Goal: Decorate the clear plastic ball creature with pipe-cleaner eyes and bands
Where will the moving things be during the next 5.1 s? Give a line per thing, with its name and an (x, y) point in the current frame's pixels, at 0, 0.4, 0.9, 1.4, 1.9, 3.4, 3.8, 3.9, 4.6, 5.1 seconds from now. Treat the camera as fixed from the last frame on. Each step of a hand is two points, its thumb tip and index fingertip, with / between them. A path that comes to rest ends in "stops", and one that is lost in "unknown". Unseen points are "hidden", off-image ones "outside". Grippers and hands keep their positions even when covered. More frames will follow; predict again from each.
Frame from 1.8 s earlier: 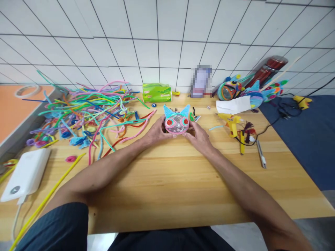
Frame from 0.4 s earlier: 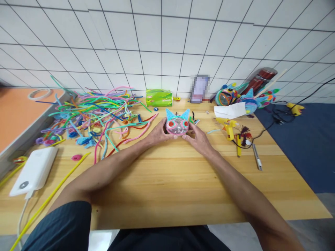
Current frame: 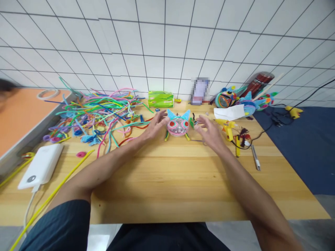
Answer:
left hand: (167, 115)/(166, 109) (173, 118)/(176, 112) (198, 219)/(194, 189) (178, 179)/(177, 172) (189, 164)/(188, 167) (187, 173)/(177, 177) (188, 176)/(178, 179) (188, 176)/(178, 180) (186, 174)/(178, 179) (187, 174)/(177, 179)
right hand: (193, 126)/(195, 117) (200, 155)/(196, 156) (169, 217)/(162, 202) (186, 198)/(179, 188) (184, 168)/(188, 174) (200, 156)/(201, 162) unknown

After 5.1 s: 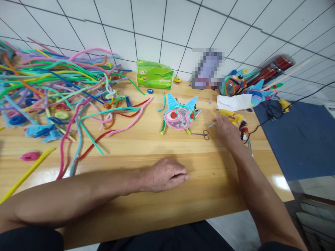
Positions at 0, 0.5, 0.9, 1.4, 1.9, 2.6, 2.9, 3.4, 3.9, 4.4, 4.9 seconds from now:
short green pipe cleaner: (195, 114) (195, 114) (195, 114) (195, 114) (194, 113) (208, 135) (192, 155) (190, 149) (190, 148) (190, 152) (191, 147)
short light blue pipe cleaner: (213, 124) (202, 138) (189, 158) (195, 145) (205, 130) stops
short pale pink pipe cleaner: (198, 113) (198, 113) (198, 113) (198, 113) (203, 125) (216, 153) hidden hidden hidden hidden (214, 145)
left hand: (188, 177)/(177, 182) (188, 170)/(183, 172) (183, 157)/(179, 166) (185, 157)/(180, 158) (184, 158)/(171, 166) (183, 156)/(180, 160) (183, 151)/(176, 158) (182, 143)/(174, 153) (183, 150)/(177, 153) (189, 165)/(180, 165) (192, 155)/(185, 161)
right hand: (216, 124)/(212, 123) (207, 137)/(204, 139) (192, 157)/(188, 159) (205, 140)/(202, 144) (197, 116)/(195, 117) (211, 143)/(213, 145) (197, 155)/(198, 155) (191, 151)/(191, 150) (189, 147)/(191, 149) (189, 148)/(195, 150) (189, 147)/(188, 148)

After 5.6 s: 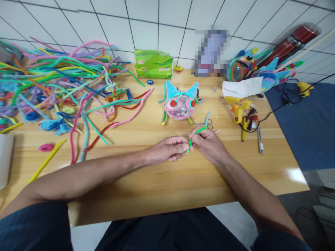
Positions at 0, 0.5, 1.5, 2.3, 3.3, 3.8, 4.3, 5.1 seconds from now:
short green pipe cleaner: (194, 135) (195, 133) (189, 149) (193, 135) (195, 139) (199, 139) (197, 141) (198, 150)
left hand: (194, 146)/(186, 151) (192, 147)/(185, 148) (187, 139)/(182, 141) (183, 134)/(178, 137) (195, 148)/(182, 152) (191, 144)/(187, 148) (195, 154)/(185, 156) (199, 170)/(183, 170)
right hand: (192, 136)/(191, 138) (194, 135)/(192, 136) (187, 150)/(190, 155) (195, 135)/(187, 132) (195, 134)/(191, 141) (203, 130)/(199, 135) (199, 133)/(196, 138) (201, 133)/(199, 141)

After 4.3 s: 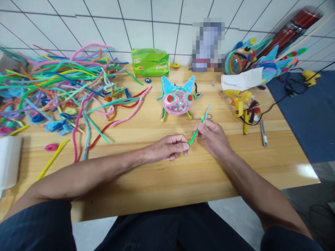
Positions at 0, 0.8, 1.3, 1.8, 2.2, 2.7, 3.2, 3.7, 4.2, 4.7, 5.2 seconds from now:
short green pipe cleaner: (195, 135) (196, 143) (184, 151) (180, 130) (193, 130) (193, 125) (198, 121) (190, 121) (179, 89) (178, 89) (168, 99)
left hand: (194, 147)/(185, 150) (198, 163)/(183, 164) (197, 149)/(190, 154) (188, 133)/(186, 137) (187, 131)/(181, 137) (187, 133)/(179, 135) (180, 121)/(175, 130) (184, 126)/(177, 129) (166, 89)/(166, 92) (164, 93)/(163, 96) (182, 96)/(185, 102)
right hand: (197, 125)/(195, 132) (198, 126)/(198, 134) (187, 134)/(190, 145) (184, 136)/(185, 134) (194, 129)/(193, 132) (201, 122)/(203, 122) (209, 117)/(210, 123) (201, 121)/(201, 121) (192, 92)/(190, 92) (195, 89)/(190, 89) (196, 108)/(192, 92)

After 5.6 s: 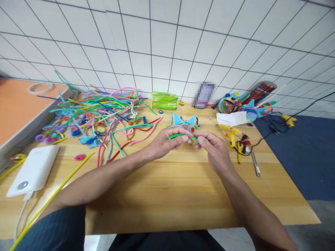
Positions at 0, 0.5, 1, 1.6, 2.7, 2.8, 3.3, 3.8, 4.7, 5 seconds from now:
short green pipe cleaner: (182, 135) (188, 132) (191, 121) (187, 126) stops
left hand: (194, 138)/(193, 139) (188, 137)/(185, 134) (186, 131)/(179, 119) (178, 126)/(181, 126) (181, 125)/(179, 126) (181, 125)/(178, 127) (181, 125)/(180, 125) (177, 127)/(176, 125) (179, 127)/(178, 127) (176, 125)/(180, 125)
right hand: (196, 138)/(192, 137) (198, 134)/(198, 137) (202, 122)/(200, 124) (199, 130)/(198, 131) (196, 130)/(192, 130) (196, 130)/(191, 131) (195, 130)/(193, 130) (197, 128)/(193, 129) (196, 131)/(193, 131) (197, 131)/(195, 132)

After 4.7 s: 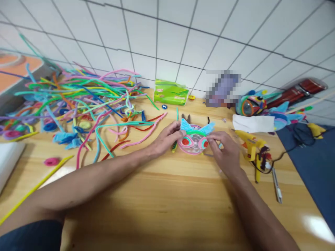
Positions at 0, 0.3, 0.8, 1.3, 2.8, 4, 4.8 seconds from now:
left hand: (188, 133)/(186, 131) (184, 129)/(189, 128) (188, 131)/(191, 127) (187, 133)/(191, 130) (191, 132)/(188, 128) (188, 132)/(187, 128) (212, 184)/(211, 181)
right hand: (209, 138)/(204, 139) (210, 139)/(207, 140) (215, 138)/(212, 139) (212, 137)/(210, 139) (211, 141)/(210, 139) (209, 141)/(208, 142) (213, 177)/(207, 179)

